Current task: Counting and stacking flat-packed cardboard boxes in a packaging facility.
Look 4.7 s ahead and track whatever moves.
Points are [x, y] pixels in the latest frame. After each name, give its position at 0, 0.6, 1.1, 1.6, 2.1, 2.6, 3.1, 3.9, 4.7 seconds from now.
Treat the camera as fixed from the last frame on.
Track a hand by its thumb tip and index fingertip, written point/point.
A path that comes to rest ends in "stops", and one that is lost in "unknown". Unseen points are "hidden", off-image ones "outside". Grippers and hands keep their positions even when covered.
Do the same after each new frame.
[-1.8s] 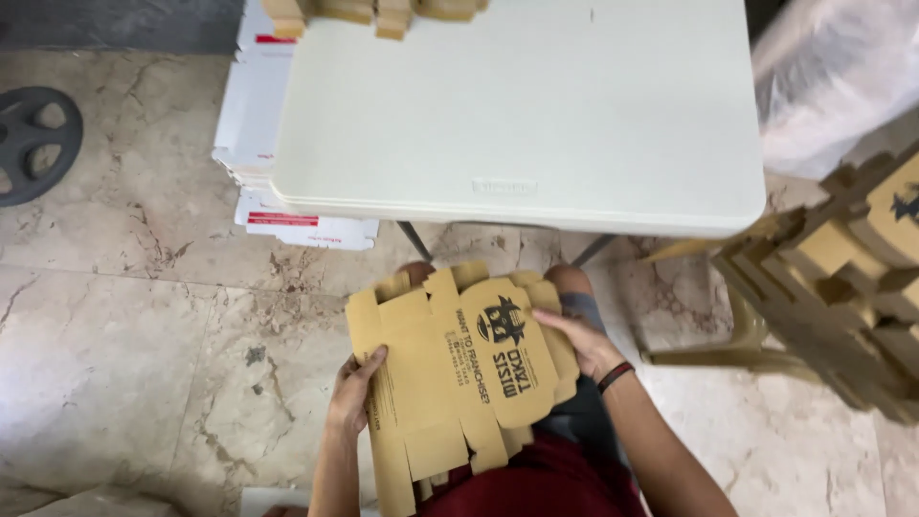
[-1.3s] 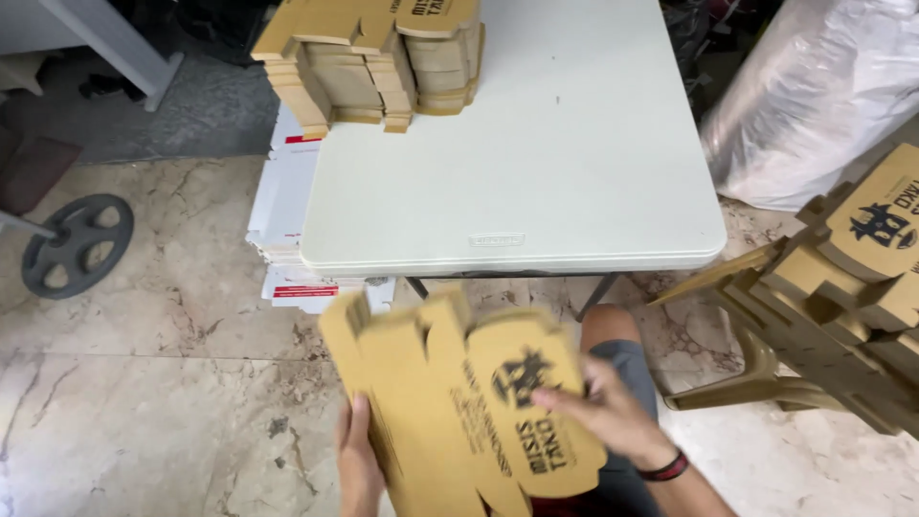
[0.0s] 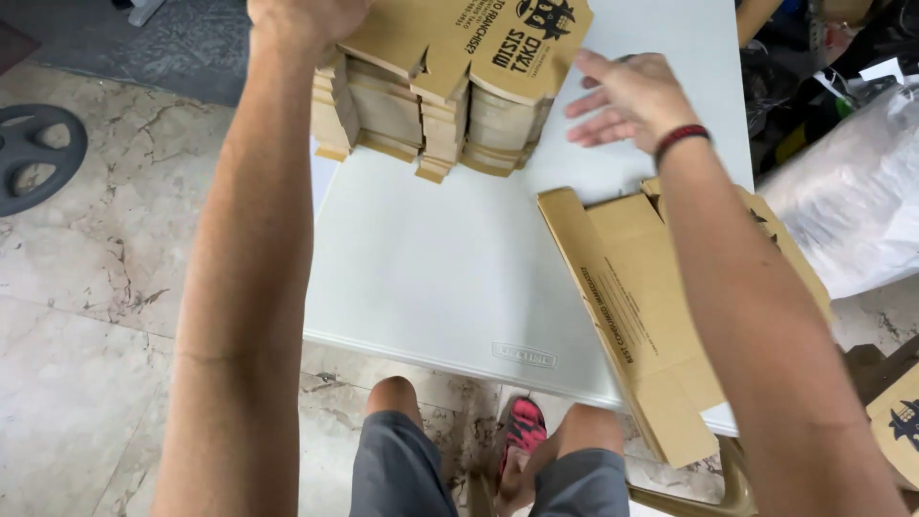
bundle of flat brown printed boxes: hidden [457, 3] [488, 177] outside outside outside outside outside outside
right hand: [576, 56]/[591, 88] outside/[557, 21] [712, 122]/[717, 111] outside [449, 443]/[460, 478] [446, 472]/[487, 491] outside outside outside

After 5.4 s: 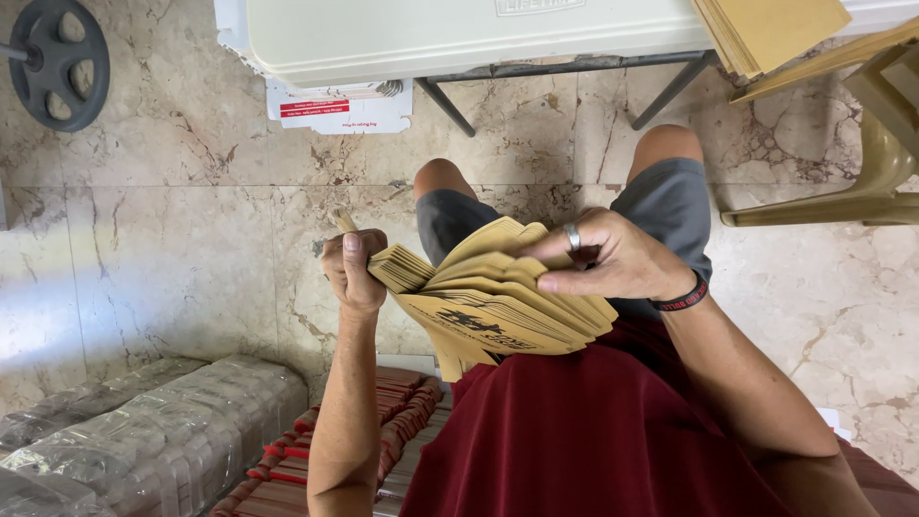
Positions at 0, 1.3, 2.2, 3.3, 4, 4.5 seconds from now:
right hand: [539, 286]/[513, 254] [542, 282]/[513, 246] [538, 262]/[512, 244] [558, 304]/[517, 258] [533, 318]/[531, 286] [531, 295]/[554, 294]

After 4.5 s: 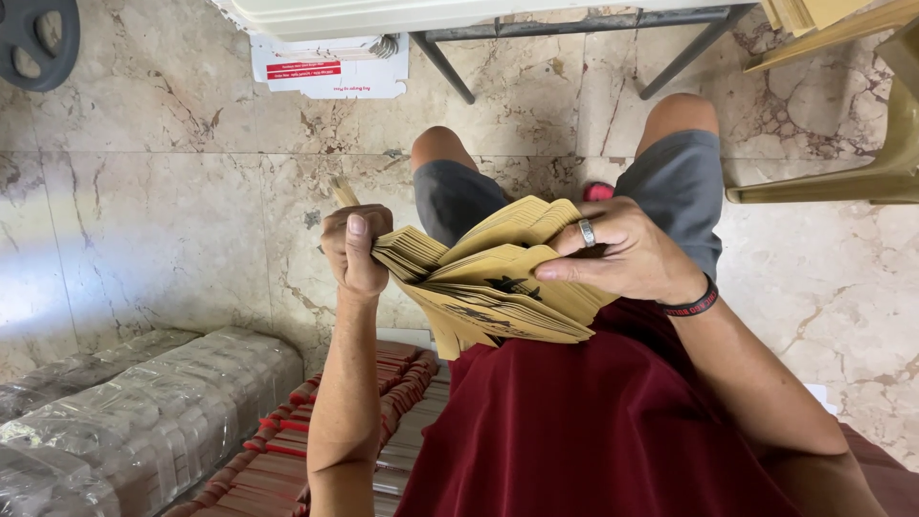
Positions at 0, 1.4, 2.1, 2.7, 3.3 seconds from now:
right hand: [538, 276]/[563, 275] [550, 309]/[540, 278] [541, 334]/[513, 261] [536, 312]/[521, 261] [534, 323]/[517, 254]

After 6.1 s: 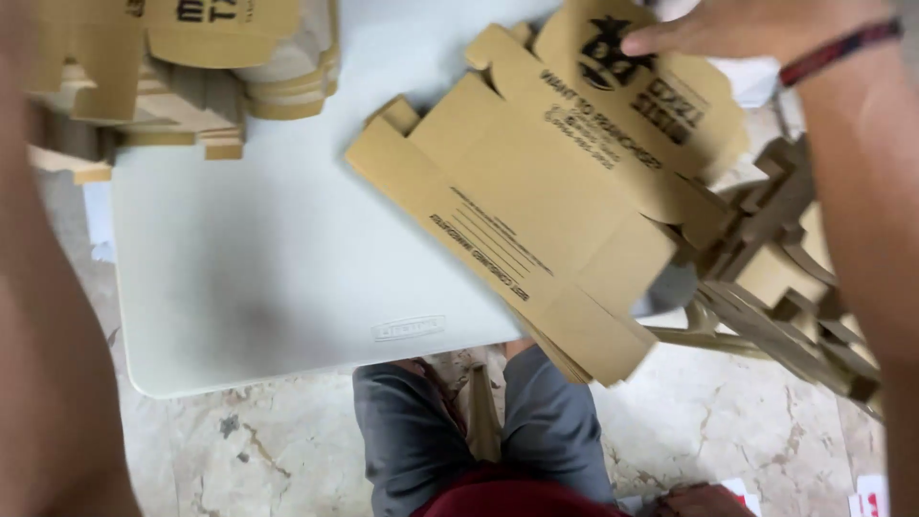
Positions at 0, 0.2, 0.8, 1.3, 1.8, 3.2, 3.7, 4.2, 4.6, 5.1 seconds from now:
bundle of flat brown printed boxes: [553, 187] [542, 187] [578, 277] [544, 224] [430, 200] [510, 201] [665, 268] [834, 342] outside outside
right hand: [621, 57]/[668, 19] [708, 226]/[751, 251] [674, 355]/[666, 326] [696, 416]/[708, 332] [599, 313]/[612, 254] unknown

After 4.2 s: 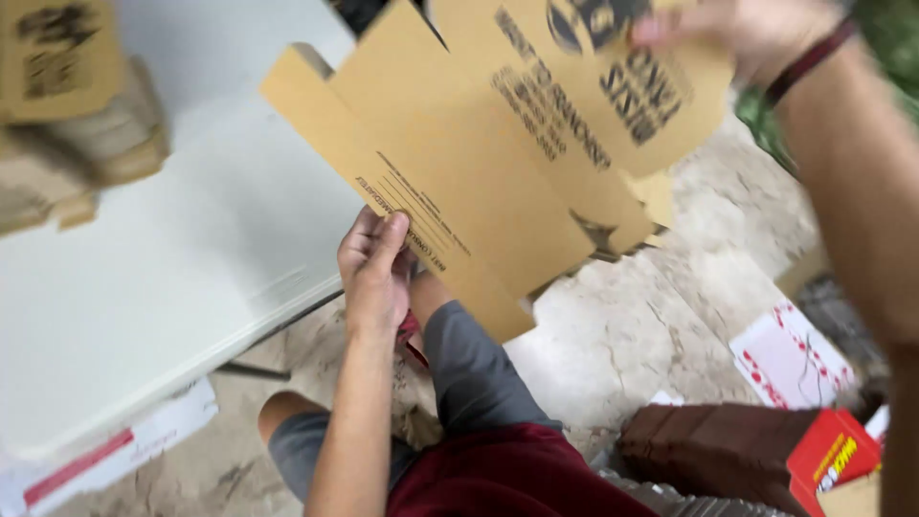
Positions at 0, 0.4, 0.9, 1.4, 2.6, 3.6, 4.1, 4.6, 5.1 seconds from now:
bundle of flat brown printed boxes: [495, 144] [616, 186] [607, 121] [426, 167] [316, 217] [366, 209] [389, 189] [606, 111] [590, 138]
left hand: [401, 224]/[394, 210] [550, 154]/[539, 149] [555, 83]/[536, 75] [322, 168]/[313, 178] [241, 217]/[252, 222] [280, 201]/[285, 200] [303, 180]/[296, 185] [540, 77]/[539, 76] [542, 107]/[531, 109]

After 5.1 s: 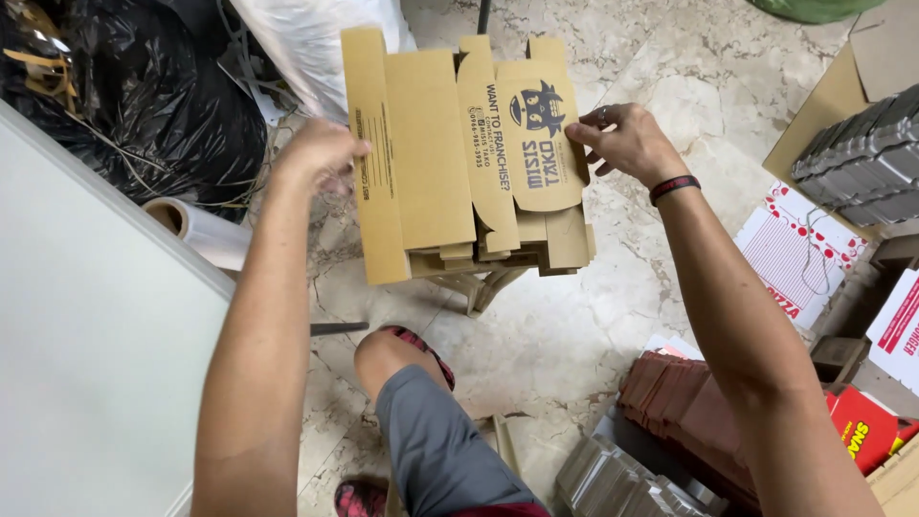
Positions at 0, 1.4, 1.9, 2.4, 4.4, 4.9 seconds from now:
left hand: [370, 142]/[361, 142] [392, 85]/[306, 72] outside unknown
right hand: [568, 128]/[574, 132] [649, 79]/[616, 127] [582, 442]/[595, 445] [467, 424]/[481, 429] unknown

